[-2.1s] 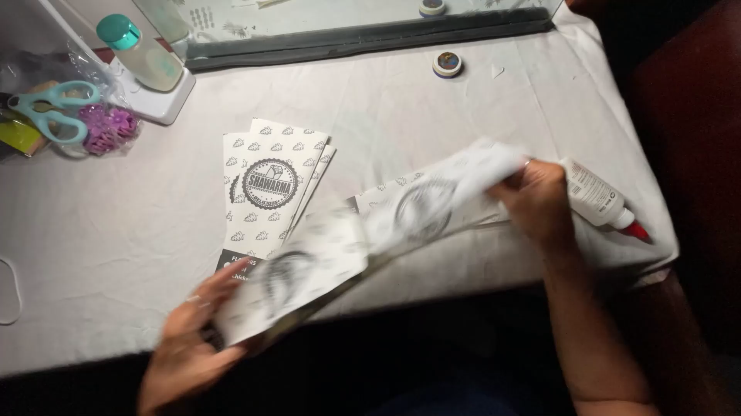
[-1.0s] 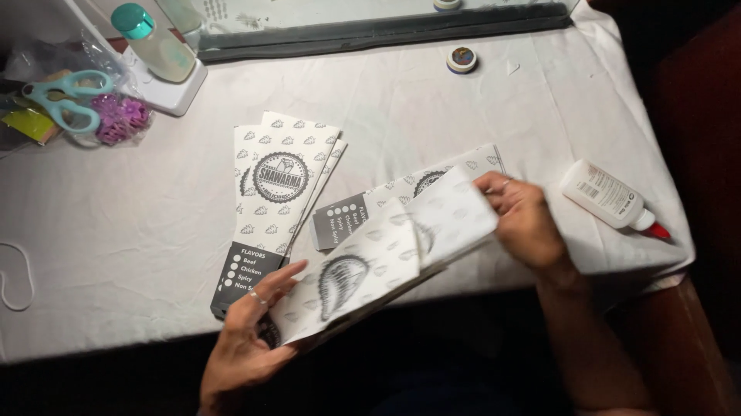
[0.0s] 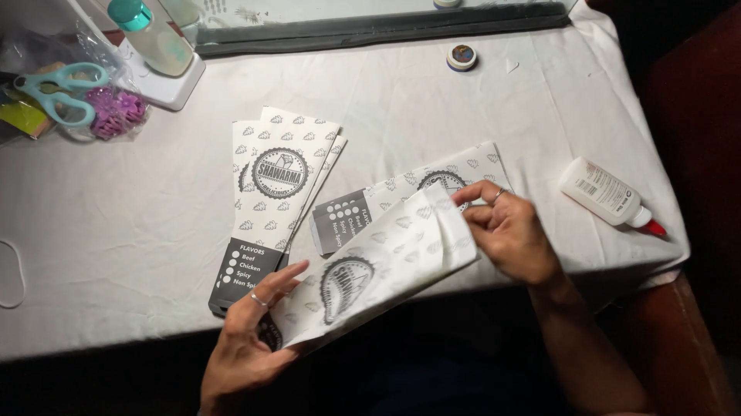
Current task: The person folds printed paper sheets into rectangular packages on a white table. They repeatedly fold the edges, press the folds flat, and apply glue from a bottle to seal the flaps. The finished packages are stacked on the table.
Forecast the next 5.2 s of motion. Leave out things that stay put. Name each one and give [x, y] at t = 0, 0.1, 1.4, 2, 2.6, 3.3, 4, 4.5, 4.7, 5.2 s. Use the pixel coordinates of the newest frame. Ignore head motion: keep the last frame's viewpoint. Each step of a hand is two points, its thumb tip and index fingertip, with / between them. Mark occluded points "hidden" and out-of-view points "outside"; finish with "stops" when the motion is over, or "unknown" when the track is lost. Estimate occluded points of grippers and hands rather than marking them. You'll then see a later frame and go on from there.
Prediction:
bundle of printed shawarma wrappers: [361, 275] [338, 278] [296, 294] [334, 292] [326, 302] [341, 283] [267, 263] [426, 186] [425, 192] hidden
left hand: [314, 337]/[302, 267] [277, 341]/[272, 279] [252, 360]/[243, 294] [281, 364]/[260, 295] [283, 361]/[272, 299] [271, 360]/[250, 291] [225, 345]/[195, 263] [394, 254]/[393, 155] [394, 260]/[402, 145] [377, 233]/[404, 142]
right hand: [452, 225]/[450, 204] [465, 208]/[466, 194] [482, 194]/[487, 178] [444, 236]/[442, 207] [474, 209]/[475, 190] [456, 223]/[453, 193] [554, 154]/[551, 134] [512, 194]/[497, 189] [510, 180]/[525, 125] [475, 222]/[424, 150]

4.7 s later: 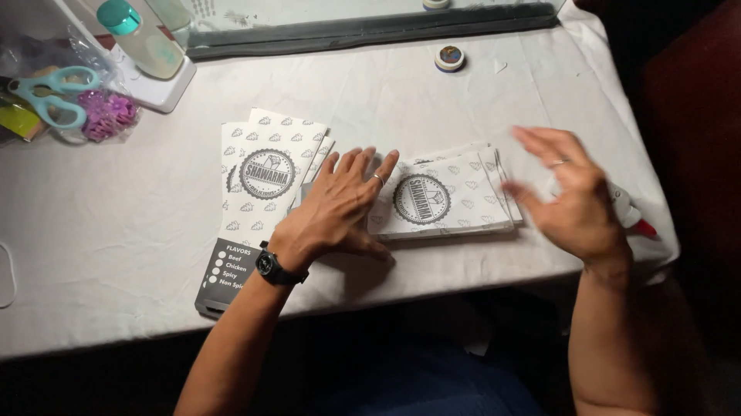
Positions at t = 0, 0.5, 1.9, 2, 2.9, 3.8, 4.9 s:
bundle of printed shawarma wrappers: [266, 180] [266, 180] [227, 202] [220, 207] [363, 242] [297, 274] [212, 294]
left hand: [388, 267]/[396, 152] [371, 240]/[397, 149] [274, 252]/[246, 232] [262, 250]/[237, 223] [337, 290]/[316, 221] [244, 327]/[218, 275] [168, 379]/[135, 318]
right hand: [502, 187]/[515, 132] [469, 228]/[417, 157] [479, 198]/[487, 144] [487, 197]/[490, 145] [487, 181]/[465, 178] [499, 173]/[506, 168] [518, 176]/[511, 190]

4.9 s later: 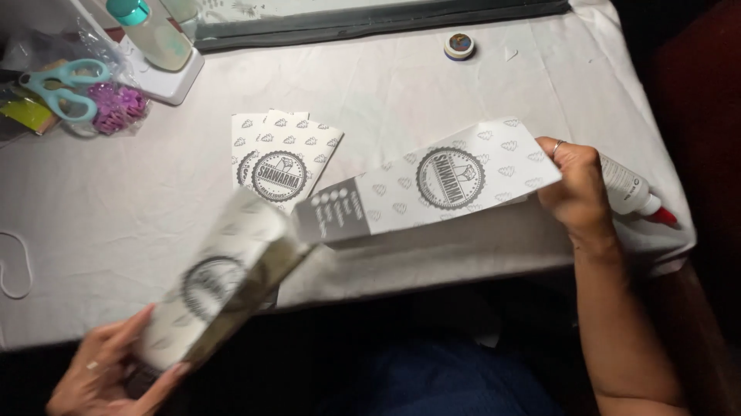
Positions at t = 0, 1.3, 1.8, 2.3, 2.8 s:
bundle of printed shawarma wrappers: [222, 283] [291, 292] [306, 293] [339, 292] [257, 308]
folded shawarma wrapper: hidden [440, 220] [429, 198] [429, 198] hidden
left hand: [179, 370]/[145, 308] [243, 360]/[216, 309] [242, 368]/[216, 306] [283, 354]/[256, 290] [200, 393]/[164, 333]
right hand: [529, 164]/[522, 177] [492, 189]/[493, 156] [441, 225]/[437, 195] [457, 216]/[454, 205] [518, 147]/[515, 142]

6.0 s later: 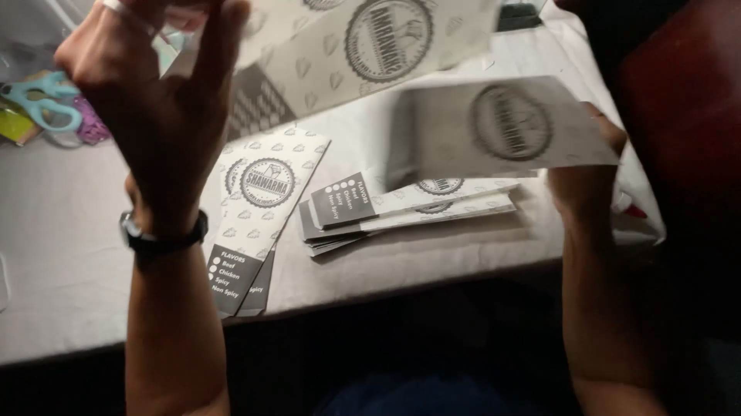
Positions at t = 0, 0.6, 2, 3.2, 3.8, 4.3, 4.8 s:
bundle of printed shawarma wrappers: [353, 52] [384, 115] [292, 81] [417, 187] hidden hidden hidden
stack of folded shawarma wrappers: [411, 206] [411, 206] [411, 206] [411, 206] [406, 193] [397, 198] [404, 191]
left hand: outside/[219, 5] [325, 104]/[317, 106] [255, 123]/[240, 128] [415, 253]/[394, 213] [347, 233]/[370, 173] [391, 219]/[382, 173] [298, 205]/[283, 181]
right hand: [533, 136]/[531, 138] [535, 124]/[530, 121] [487, 179]/[489, 167] [514, 140]/[516, 126] [461, 228]/[400, 153] [400, 213]/[384, 172] [443, 201]/[453, 136]

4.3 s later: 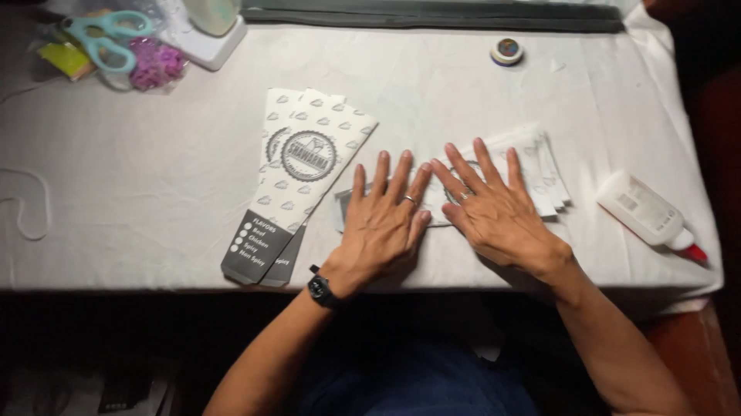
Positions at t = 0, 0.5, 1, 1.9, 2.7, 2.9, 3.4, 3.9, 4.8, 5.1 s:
bundle of printed shawarma wrappers: [301, 168] [301, 168] [294, 152] [441, 214] [429, 226] [339, 224] [337, 243] [401, 251] [363, 266] [377, 264]
left hand: [429, 211]/[428, 163] [337, 182]/[328, 154] [279, 175]/[281, 189] [387, 253]/[392, 181] [375, 271]/[372, 195] [288, 278]/[274, 202] [279, 305]/[270, 234] [346, 308]/[340, 230] [309, 325]/[300, 253] [326, 322]/[317, 248]
right hand: [441, 207]/[431, 162] [489, 202]/[511, 136] [542, 182]/[548, 137] [572, 164]/[549, 159] [532, 197]/[536, 176] [557, 172]/[570, 172] [532, 185]/[534, 181] [492, 225]/[496, 194] [465, 238]/[469, 202] [489, 222]/[486, 209]

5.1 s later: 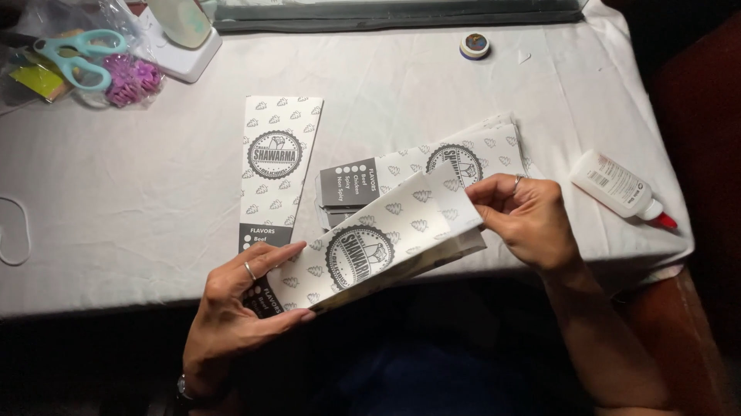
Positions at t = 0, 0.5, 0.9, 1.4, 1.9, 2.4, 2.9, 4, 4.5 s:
bundle of printed shawarma wrappers: [361, 254] [226, 271] [368, 259] [355, 258] [330, 270] [273, 267] [241, 257] [224, 273] [351, 268]
folded shawarma wrapper: hidden hidden hidden hidden [423, 214] [456, 169] [467, 169] hidden hidden
left hand: [316, 313]/[301, 242] [189, 346]/[156, 286] [322, 321]/[307, 243] [309, 317]/[291, 251] [284, 328]/[264, 264] [226, 344]/[200, 282] [202, 332]/[164, 272] [184, 352]/[147, 297] [304, 333]/[282, 261]
right hand: [466, 206]/[462, 193] [544, 139]/[536, 132] [445, 225]/[446, 210] [463, 196]/[460, 186] [467, 187]/[467, 182] [521, 142]/[511, 133] [457, 204]/[451, 180] [527, 157]/[518, 149] [428, 251]/[427, 214]

